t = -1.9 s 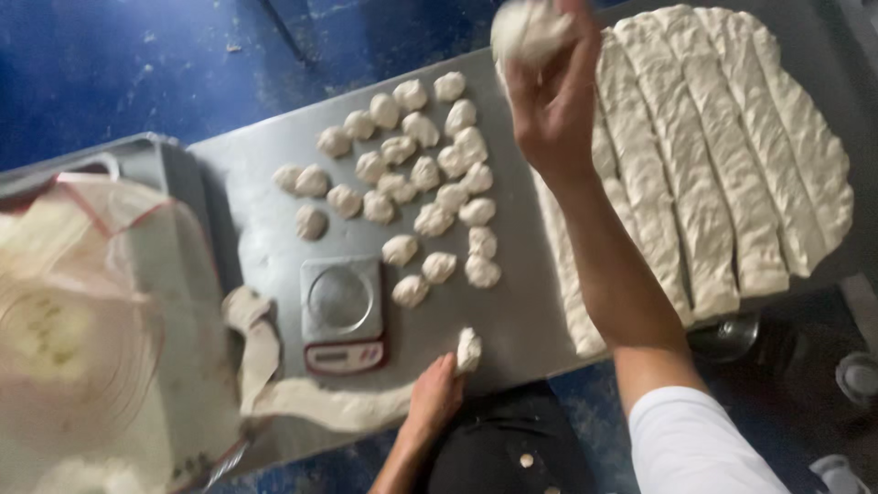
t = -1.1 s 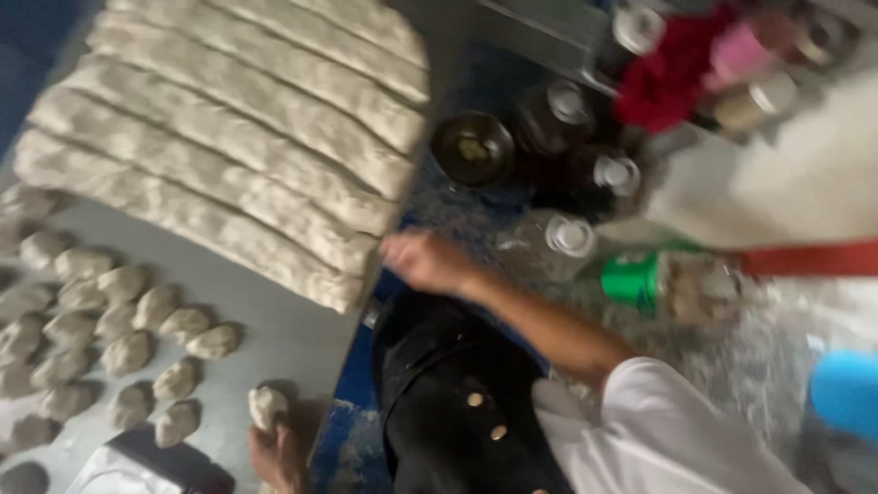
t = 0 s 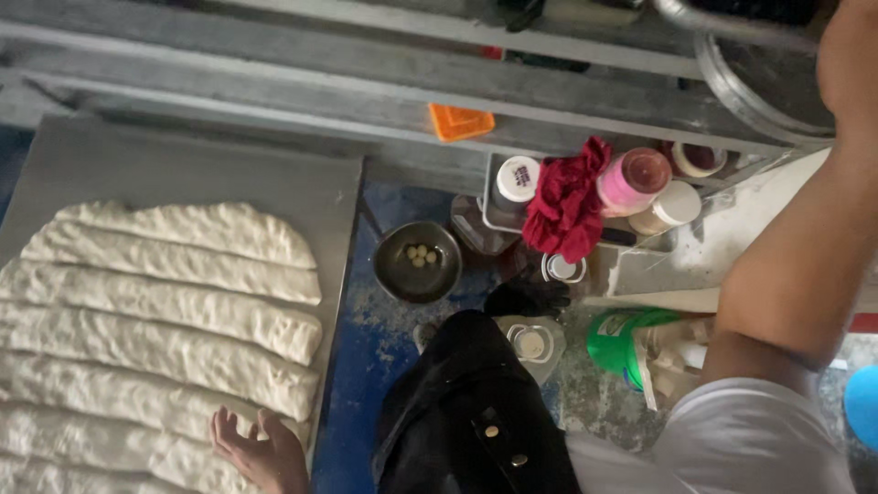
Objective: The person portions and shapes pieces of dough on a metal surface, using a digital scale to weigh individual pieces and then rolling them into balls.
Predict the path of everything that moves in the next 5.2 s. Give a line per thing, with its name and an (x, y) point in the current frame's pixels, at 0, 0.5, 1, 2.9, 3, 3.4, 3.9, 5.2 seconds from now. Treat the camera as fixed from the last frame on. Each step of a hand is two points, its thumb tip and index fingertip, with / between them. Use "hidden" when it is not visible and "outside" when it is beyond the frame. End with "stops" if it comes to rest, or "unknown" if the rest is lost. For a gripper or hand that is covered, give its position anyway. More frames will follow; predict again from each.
left hand: (263, 415)/(221, 408) (270, 369)/(231, 355) (272, 350)/(235, 335) (306, 312)/(281, 292) (309, 311)/(284, 291) (314, 306)/(288, 288) (327, 306)/(303, 289) outside

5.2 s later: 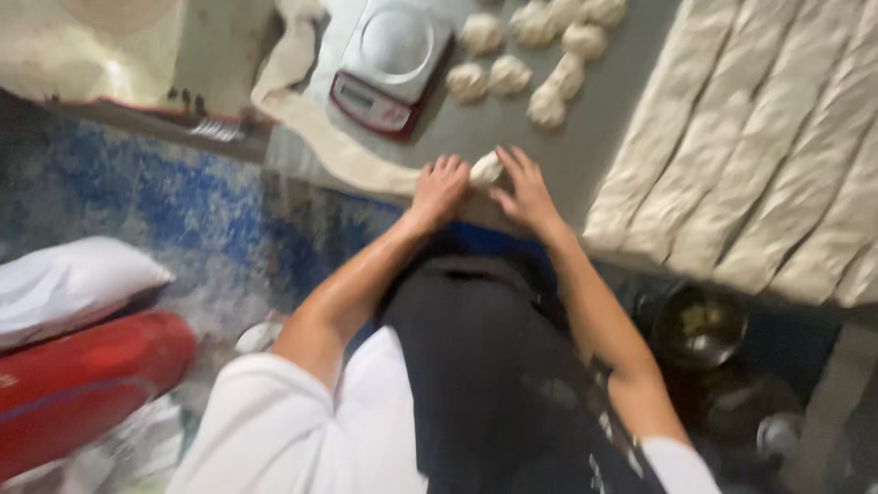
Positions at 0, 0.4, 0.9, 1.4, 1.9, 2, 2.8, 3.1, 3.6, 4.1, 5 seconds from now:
long dough strip: (329, 148) (319, 144) (333, 148) (310, 155) (313, 164) (311, 170) (325, 163) (354, 174) (316, 160) (312, 150) (332, 149)
dough ball: hidden hidden (395, 260) (399, 69) stops
left hand: (462, 198)/(462, 177) (460, 198)/(464, 168) (449, 188)/(443, 180) (404, 177)/(403, 164) (479, 201)/(482, 191) (487, 203)/(488, 196) (466, 195)/(467, 181) (459, 164)/(459, 153) (316, 137)/(325, 138) (322, 122)/(328, 111) (415, 175)/(420, 146)
right hand: (499, 196)/(504, 160) (450, 153)/(458, 149) (359, 242)/(361, 237) (402, 170)/(397, 152) (492, 196)/(493, 196) (525, 197)/(521, 195) (590, 180)/(584, 158) (498, 125)/(500, 102) (369, 99)/(371, 56) (379, 118)/(372, 68) (418, 157)/(427, 157)

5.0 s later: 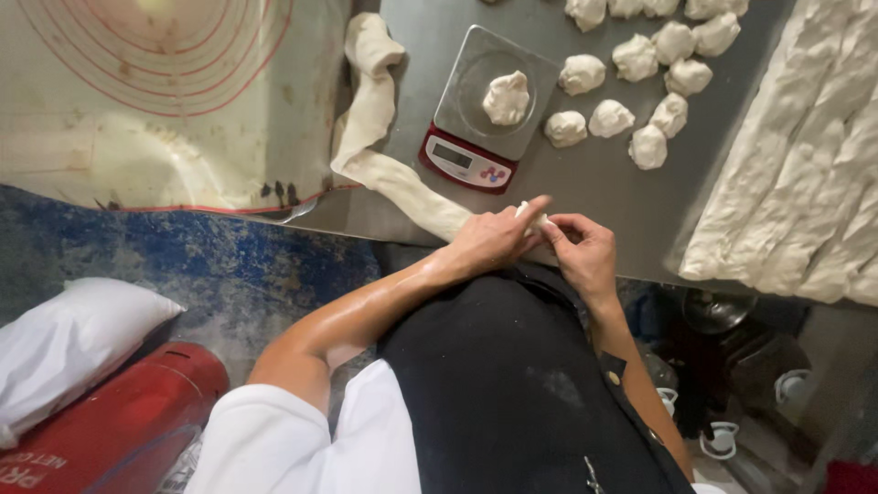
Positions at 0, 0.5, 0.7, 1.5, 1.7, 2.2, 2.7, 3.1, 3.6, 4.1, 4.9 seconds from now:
long dough strip: (384, 176) (391, 189) (404, 198) (404, 198) (404, 198) (404, 198) (404, 198) (381, 198) (369, 204) (378, 183) (375, 201)
dough ball: (506, 97) (506, 97) (506, 97) (506, 97) (506, 97) (506, 97) (506, 97) (509, 102) outside outside outside
left hand: (542, 241)/(543, 209) (557, 246)/(551, 191) (547, 193)/(540, 145) (529, 121)/(522, 89) (534, 136)/(542, 136) (532, 161)/(540, 172) (439, 96)/(459, 115) (505, 223)/(508, 221) (506, 250)/(511, 231) (532, 224)/(542, 210) (540, 216)/(535, 204)
right hand: (546, 224)/(549, 220) (563, 188)/(568, 165) (542, 124)/(538, 95) (555, 121)/(545, 89) (551, 144)/(547, 121) (543, 180)/(541, 160) (720, 116)/(760, 59) (483, 113)/(497, 54) outside (570, 184)/(551, 181) (535, 224)/(523, 233)

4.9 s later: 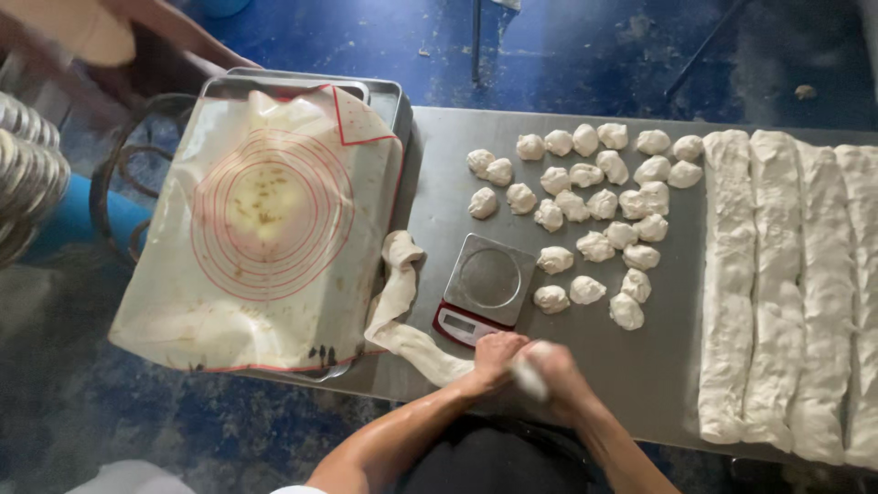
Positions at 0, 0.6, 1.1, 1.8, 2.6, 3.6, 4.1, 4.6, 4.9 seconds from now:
long dough strip: (401, 339) (410, 314) (410, 311) (398, 321) (404, 314) (393, 334) (400, 346) (406, 342) (405, 333)
dough ball: (530, 373) (488, 256) (488, 256) (488, 256) (488, 256) (469, 257) (660, 187) (703, 214) (703, 214)
left hand: (537, 357)/(532, 347) (498, 352)/(500, 348) (519, 365)/(516, 344) (489, 346)/(492, 335) (492, 346)/(495, 360) (512, 383)/(513, 353) (486, 399)/(497, 362) (493, 393)/(503, 362) (492, 380)/(500, 358)
right hand: (519, 353)/(511, 361) (514, 347)/(513, 329) (525, 351)/(525, 349) (484, 322)/(484, 316) (494, 351)/(493, 342) (459, 278)/(463, 253) (710, 206)/(722, 200) (643, 287)/(648, 293) (584, 340)/(586, 338)

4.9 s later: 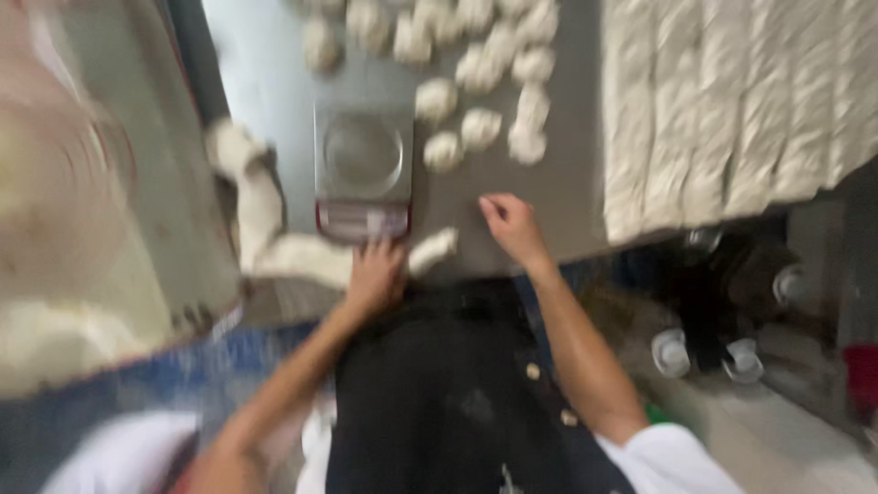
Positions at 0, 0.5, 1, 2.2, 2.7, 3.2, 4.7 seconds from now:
long dough strip: (299, 255) (287, 256) (288, 259) (265, 247) (259, 253) (245, 253) (268, 269)
dough ball: hidden hidden (417, 288) (552, 27) stops
left hand: (403, 281)/(403, 256) (424, 254)/(433, 245) (419, 238)/(415, 237) (399, 269)/(392, 259) (381, 267)/(373, 243) (358, 249)/(367, 261) (396, 272)/(398, 254)
right hand: (482, 205)/(484, 198) (404, 247)/(414, 228) (404, 313)/(397, 310) (400, 256)/(398, 251) (362, 192)/(359, 166) (355, 257)/(346, 245) (418, 216)/(409, 192)

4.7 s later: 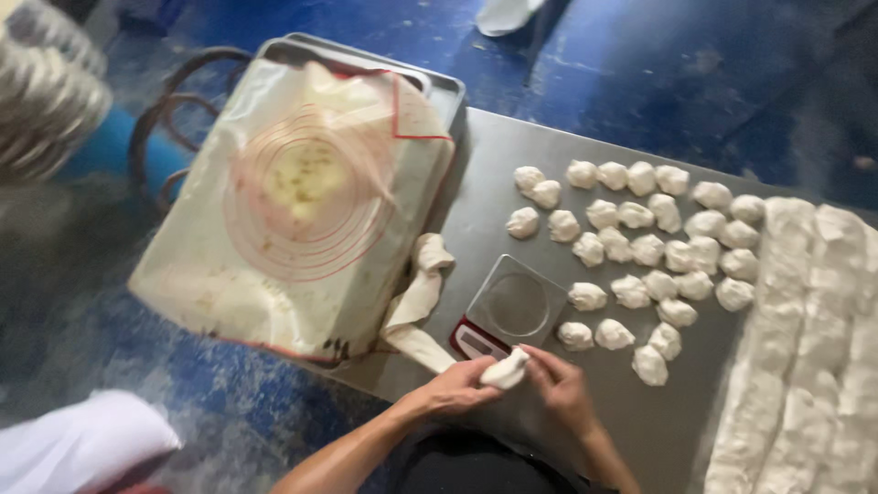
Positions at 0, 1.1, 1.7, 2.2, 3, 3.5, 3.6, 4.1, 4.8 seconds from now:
long dough strip: (405, 333) (390, 325) (393, 319) (395, 315) (429, 316) (394, 338) (407, 340) (412, 327) (407, 335)
dough ball: hidden (490, 282) (491, 273) (491, 273) (700, 268) (714, 321) stops
left hand: (499, 392)/(503, 379) (477, 362)/(471, 348) (493, 393)/(495, 364) (494, 384)/(489, 378) (444, 288)/(444, 276) (429, 244)/(424, 239) (461, 252)/(460, 254) (490, 379)/(490, 365) (490, 365)/(481, 335)
right hand: (538, 356)/(537, 335) (481, 329)/(480, 309) (503, 376)/(503, 371) (509, 357)/(508, 358) (658, 270)/(717, 256) (561, 314)/(558, 305) (521, 310)/(521, 295) (524, 334)/(520, 321) (482, 341)/(478, 345)

